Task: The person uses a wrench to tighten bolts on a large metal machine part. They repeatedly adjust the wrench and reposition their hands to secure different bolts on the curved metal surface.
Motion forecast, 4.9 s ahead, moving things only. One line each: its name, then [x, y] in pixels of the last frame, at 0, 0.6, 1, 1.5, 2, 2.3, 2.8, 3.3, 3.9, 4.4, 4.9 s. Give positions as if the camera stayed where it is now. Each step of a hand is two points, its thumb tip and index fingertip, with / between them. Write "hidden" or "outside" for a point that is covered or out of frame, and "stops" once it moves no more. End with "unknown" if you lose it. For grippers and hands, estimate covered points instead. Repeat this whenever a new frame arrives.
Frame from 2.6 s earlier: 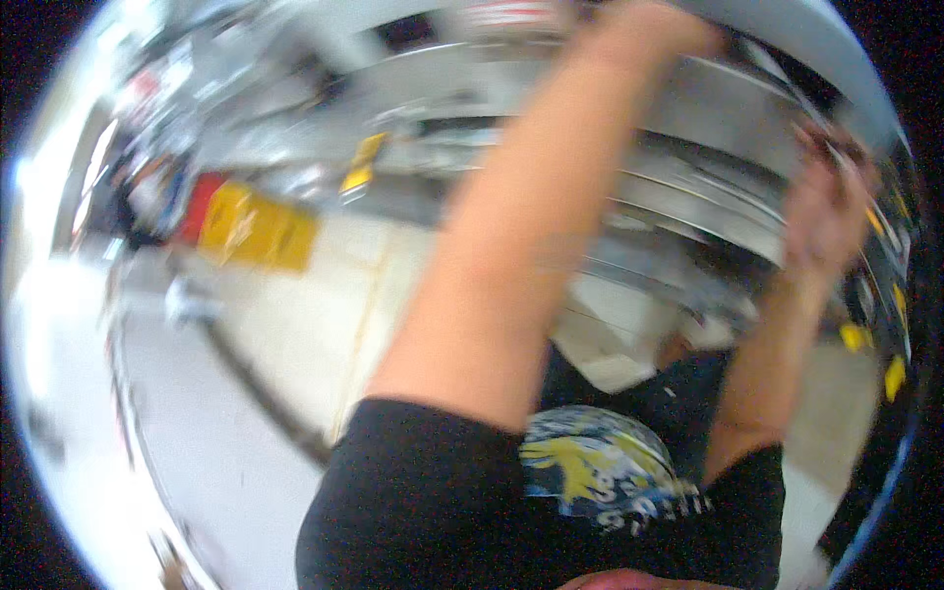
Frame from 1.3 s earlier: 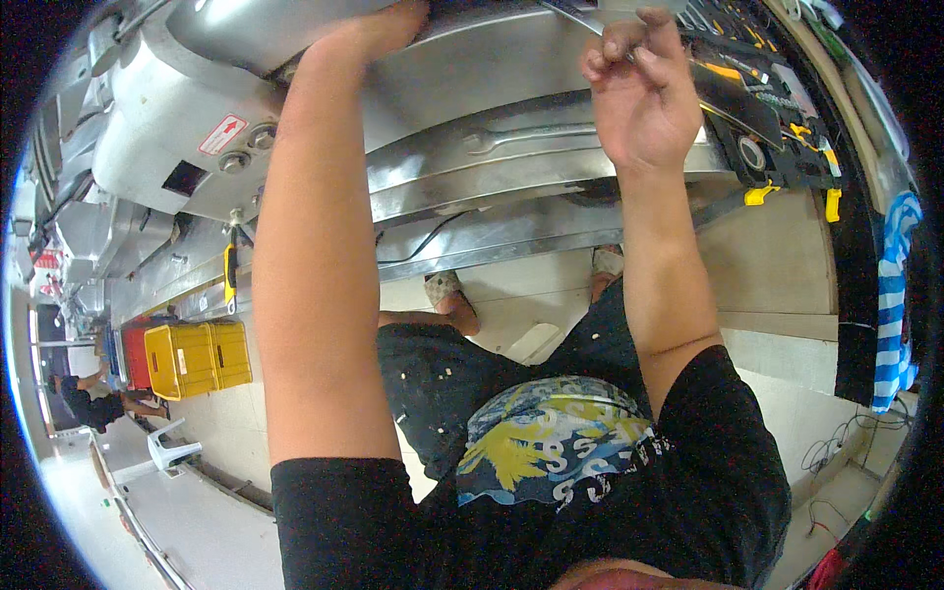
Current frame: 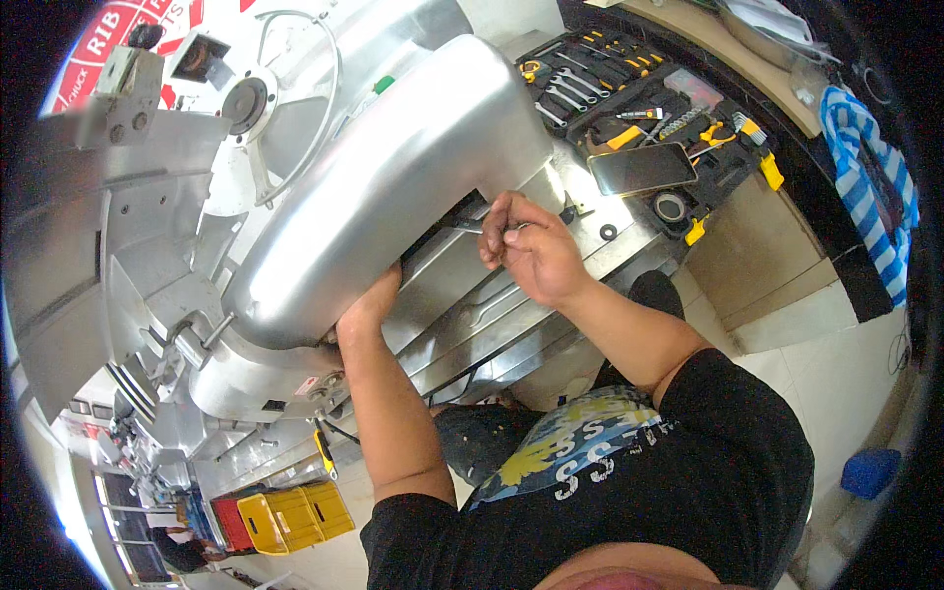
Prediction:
silver combination wrench: [484, 227] [468, 281] [502, 218] [501, 218] [490, 219] [486, 220] [488, 220] [489, 219] [493, 209] [494, 202] [490, 199]
left hand: [387, 245]/[375, 235] [370, 245]/[355, 228] [367, 232]/[355, 215] [367, 238]/[357, 220] [380, 242]/[371, 224] [385, 248]/[376, 233] [400, 250]/[394, 242] [405, 246]/[398, 234] [417, 231]/[410, 218] stops
right hand: [511, 238]/[492, 217] [471, 318]/[463, 296] [494, 228]/[479, 206] [506, 222]/[490, 204] [484, 226]/[472, 201] [501, 220]/[486, 202] [515, 211]/[506, 187] [520, 211]/[514, 184] [525, 193]/[518, 167] [530, 188]/[519, 164] [515, 178]/[508, 156]

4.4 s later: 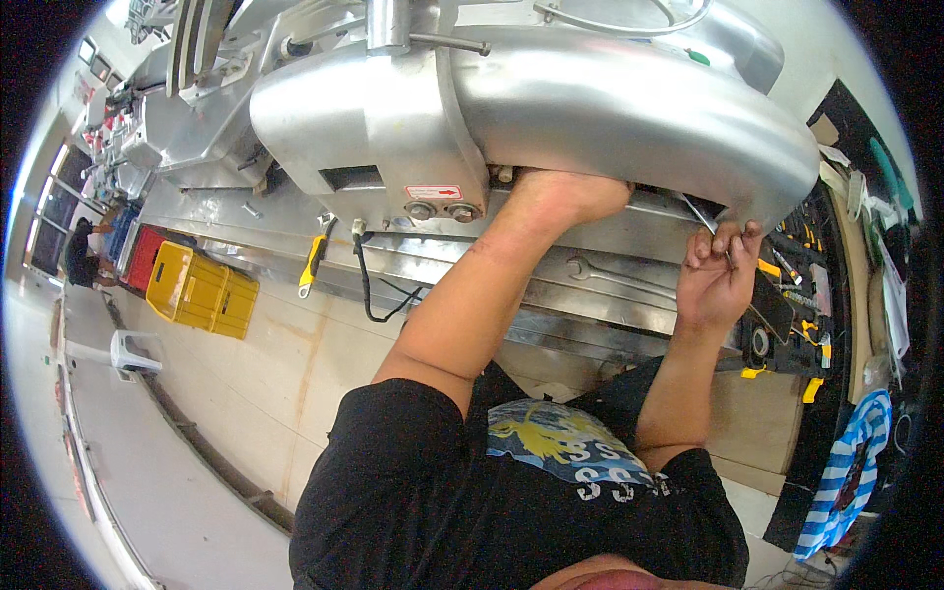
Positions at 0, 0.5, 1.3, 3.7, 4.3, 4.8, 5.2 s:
silver combination wrench: [708, 221] [707, 216] [631, 243] [708, 232] [708, 225] [724, 236] [613, 225]
right hand: [741, 243]/[750, 223] [741, 227]/[746, 209] [601, 277]/[606, 269] [715, 253]/[718, 216] [714, 252]/[724, 217] [710, 248]/[714, 227] [570, 271]/[576, 268]

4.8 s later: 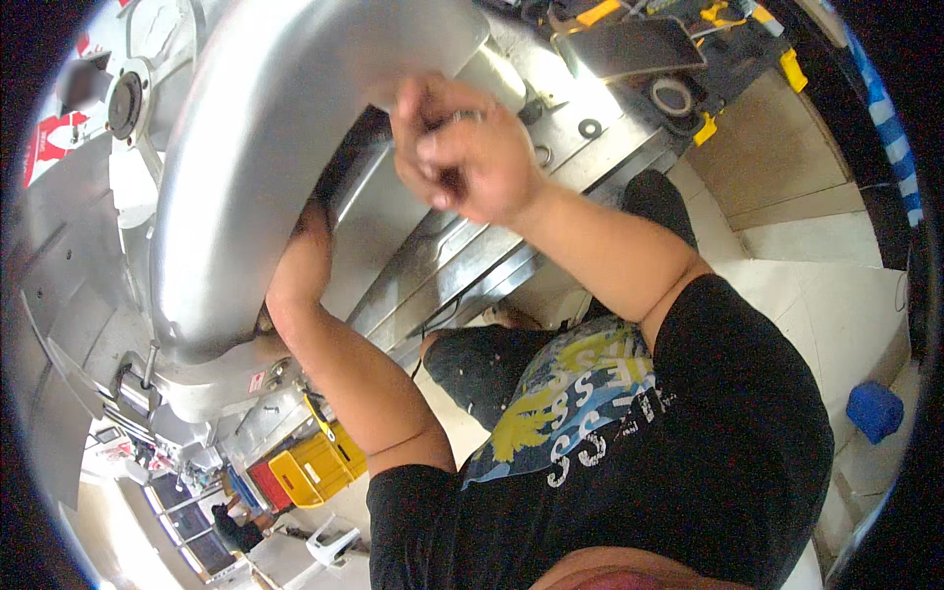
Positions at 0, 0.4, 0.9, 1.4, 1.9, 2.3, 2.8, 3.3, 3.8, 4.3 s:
silver combination wrench: [420, 118] [346, 255] [416, 157] [427, 135] [424, 139] [412, 146] [388, 152] [413, 159] [417, 147] [435, 125]
left hand: [304, 196]/[286, 179] [315, 205]/[312, 201] [305, 197]/[291, 181] [287, 208]/[274, 195] [288, 204]/[279, 191] [295, 197]/[282, 176] [311, 205]/[301, 189] [351, 192]/[352, 176] [321, 202]/[313, 190] [295, 194]/[276, 174]
right hand: [421, 153]/[397, 132] [359, 331]/[356, 328] [471, 178]/[437, 161] [423, 135]/[391, 95] [410, 139]/[385, 108] [409, 143]/[381, 115] [405, 129]/[377, 103] [423, 168]/[406, 152] [412, 159]/[396, 145] [393, 125]/[365, 115]

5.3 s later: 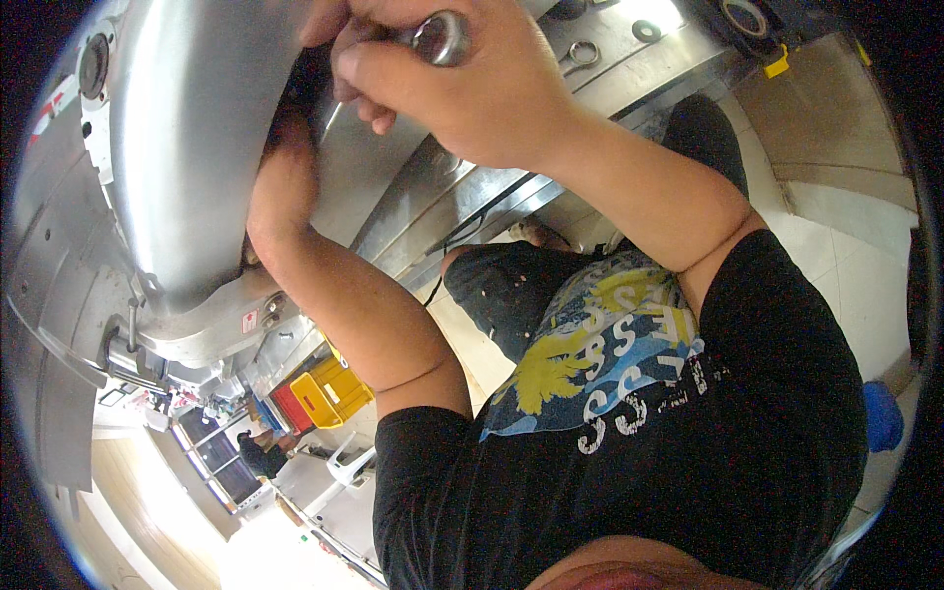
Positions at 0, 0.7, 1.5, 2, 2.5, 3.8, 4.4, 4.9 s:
silver combination wrench: [406, 38] [437, 4] [361, 114] [332, 171] [426, 36] [417, 6] stops
right hand: [351, 43]/[320, 43] [380, 2]/outside outside [334, 239]/[304, 228] [385, 45]/[351, 27] outside outside outside

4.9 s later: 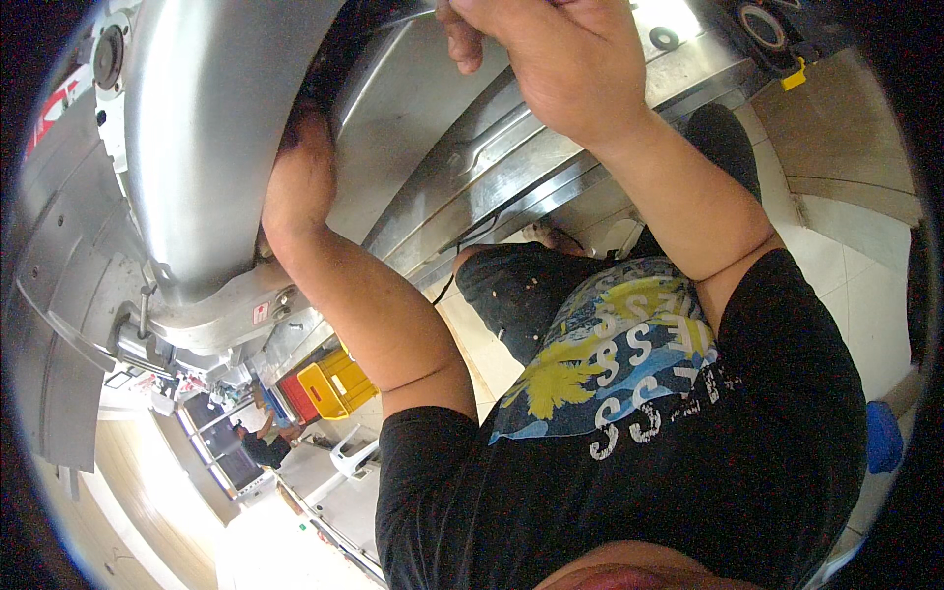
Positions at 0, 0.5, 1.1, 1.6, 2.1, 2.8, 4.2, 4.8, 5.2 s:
silver combination wrench: [425, 13] [413, 40] [350, 190] [442, 35] [408, 17] [452, 30] hidden [439, 45] [405, 202]
left hand: [287, 104]/[288, 97] [284, 103]/[289, 96] [294, 129]/[303, 129] [282, 112]/[296, 109] [290, 114]/[306, 115] [347, 81]/[353, 78] [311, 118]/[301, 120] [364, 87]/[357, 82] [358, 83]/[364, 87]
right hand: outside [428, 38]/[380, 19] [379, 275]/[352, 267] [459, 39]/[428, 15] [424, 8]/outside [486, 51]/[471, 30] outside [500, 46]/[467, 0] [389, 205]/[370, 200]

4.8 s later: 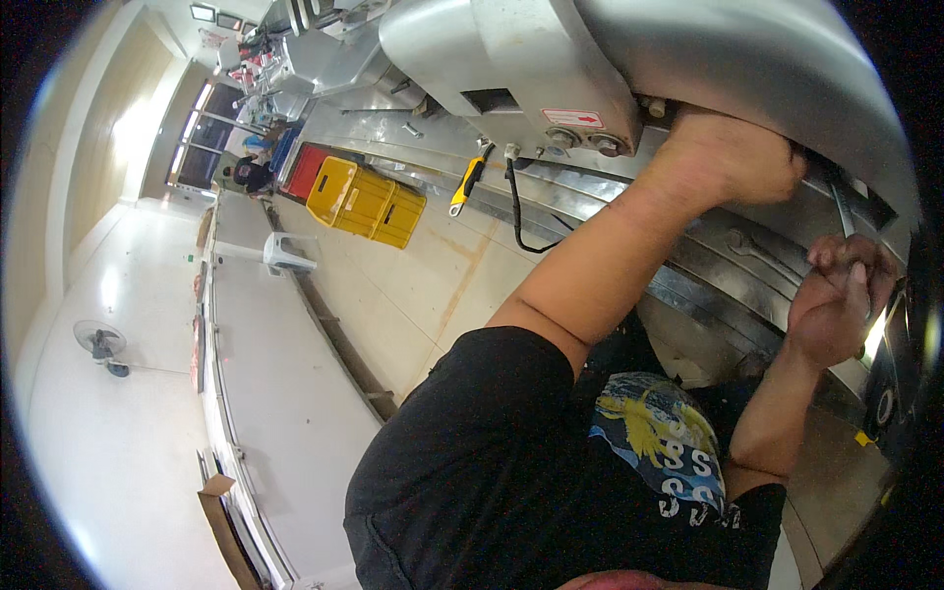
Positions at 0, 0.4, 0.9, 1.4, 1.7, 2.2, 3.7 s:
silver combination wrench: [848, 229] [761, 246] hidden hidden hidden hidden [867, 226]
left hand: [794, 157]/[777, 133] [790, 145]/[771, 137] [743, 85]/[724, 66] [736, 84]/[721, 61] [733, 84]/[721, 59] [727, 85]/[719, 55] [795, 149]/[776, 126]
right hand: [860, 279]/[877, 249] [742, 224]/[752, 212] [877, 275]/[895, 224] [888, 280]/[905, 220] [886, 269]/[900, 210] [884, 266]/[904, 225] [894, 279]/[890, 272]

